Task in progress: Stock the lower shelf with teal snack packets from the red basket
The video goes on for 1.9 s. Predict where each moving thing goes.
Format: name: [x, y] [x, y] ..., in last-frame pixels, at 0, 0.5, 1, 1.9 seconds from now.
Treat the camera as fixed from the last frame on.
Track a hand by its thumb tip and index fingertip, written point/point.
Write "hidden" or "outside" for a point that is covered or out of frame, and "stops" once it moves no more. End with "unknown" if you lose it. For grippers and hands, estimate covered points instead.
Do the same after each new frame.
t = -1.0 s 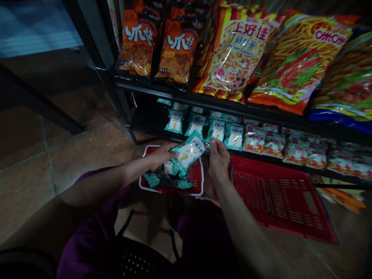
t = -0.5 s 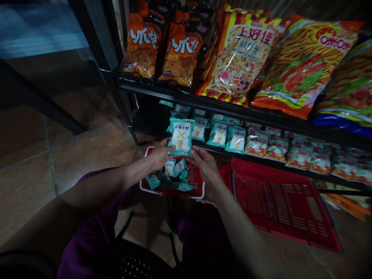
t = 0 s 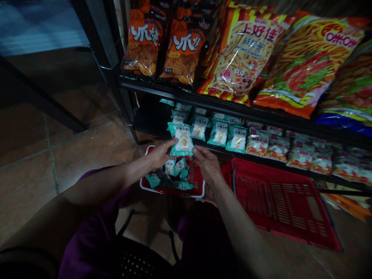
right hand: [193, 149]/[194, 148] [187, 152]/[191, 148] [186, 153]/[194, 148] [188, 149]/[187, 145]

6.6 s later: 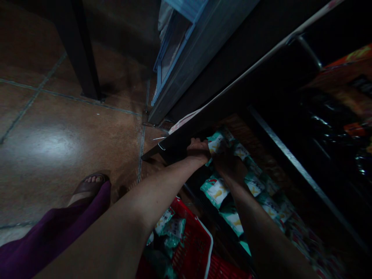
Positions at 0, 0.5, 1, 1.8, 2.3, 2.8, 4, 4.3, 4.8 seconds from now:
teal snack packet: [216, 145] [214, 144] [215, 147] [224, 159] stops
left hand: [211, 152]/[206, 147] [209, 150]/[210, 142] [206, 152]/[207, 146] [148, 267]/[154, 244] unknown
right hand: [214, 152]/[223, 149] [214, 153]/[218, 152] [224, 175]/[223, 171] outside/[198, 275] outside outside outside outside outside

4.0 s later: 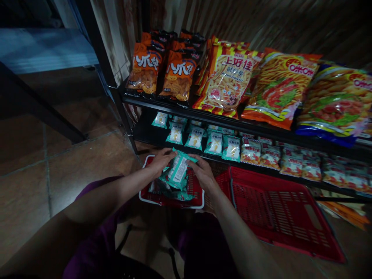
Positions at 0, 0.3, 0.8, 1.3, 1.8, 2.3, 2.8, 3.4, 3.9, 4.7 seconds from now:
teal snack packet: [178, 170] [178, 170] [180, 171] [182, 172] [182, 173] [177, 166] [176, 161] [180, 160] stops
left hand: [178, 152]/[175, 152] [179, 154]/[176, 155] [180, 157]/[177, 157] [180, 155]/[178, 155] [179, 153]/[175, 154] [173, 147]/[170, 149] [171, 145]/[167, 147] [175, 149]/[176, 150] stops

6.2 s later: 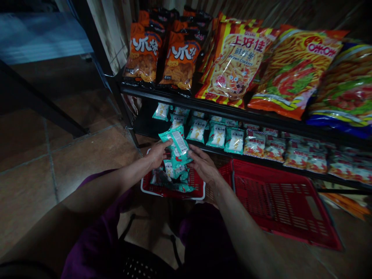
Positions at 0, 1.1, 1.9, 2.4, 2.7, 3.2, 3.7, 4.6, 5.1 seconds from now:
teal snack packet: [177, 145] [178, 143] [179, 144] [182, 144] [186, 148] [187, 158] [187, 162] [184, 168] [182, 155]
left hand: [173, 140]/[174, 142] [172, 141]/[173, 142] [171, 136]/[171, 138] [170, 140]/[170, 141] [173, 150]/[172, 148] [176, 161]/[178, 158] [178, 159]/[179, 156] [185, 170]/[186, 165] [183, 156]/[183, 151]
right hand: [189, 152]/[187, 146] [187, 155]/[188, 145] [189, 155]/[190, 146] [194, 150]/[197, 145] [200, 147]/[204, 145] [202, 148]/[203, 147] [200, 149]/[202, 147] [195, 151]/[195, 150] [197, 149]/[198, 146]

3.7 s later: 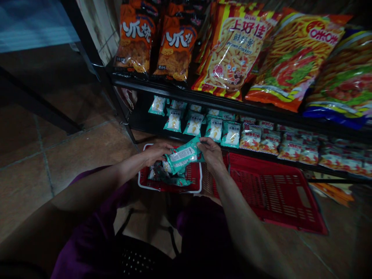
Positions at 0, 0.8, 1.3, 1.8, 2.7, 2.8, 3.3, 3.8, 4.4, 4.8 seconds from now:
teal snack packet: [184, 157] [180, 163] [178, 150] [181, 152] [176, 148] [176, 148] [176, 146] [176, 145] [176, 140] [175, 144]
left hand: [175, 153]/[175, 150] [181, 164]/[182, 160] [179, 151]/[179, 146] [182, 157]/[180, 151] [180, 151]/[180, 147] [180, 151]/[180, 146] [179, 150]/[179, 146] [177, 151]/[176, 146] [175, 141]/[174, 144] [171, 140]/[176, 145]
right hand: [196, 143]/[199, 141] [191, 145]/[191, 144] [193, 143]/[195, 140] [191, 144]/[193, 145] [188, 146]/[188, 143] [187, 146]/[187, 144] [185, 148]/[181, 146] [182, 150]/[180, 145] stops

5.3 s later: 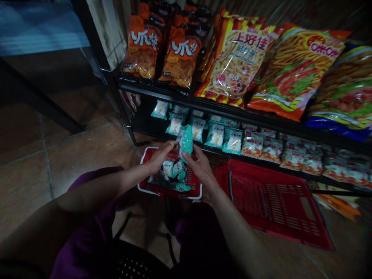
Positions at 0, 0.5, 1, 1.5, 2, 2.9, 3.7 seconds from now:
teal snack packet: [185, 143] [187, 145] [178, 151] [177, 155] [179, 160] [189, 157] [184, 146]
left hand: [174, 143]/[179, 143] [170, 140]/[173, 138] [172, 136]/[171, 136] [174, 139]/[173, 139] [179, 145]/[178, 147] [179, 161]/[182, 151] [176, 154]/[177, 145]
right hand: [183, 153]/[187, 143] [190, 154]/[189, 149] [183, 158]/[182, 151] [191, 146]/[189, 144] [192, 147]/[193, 147] [200, 144]/[204, 145] [194, 148]/[196, 145]

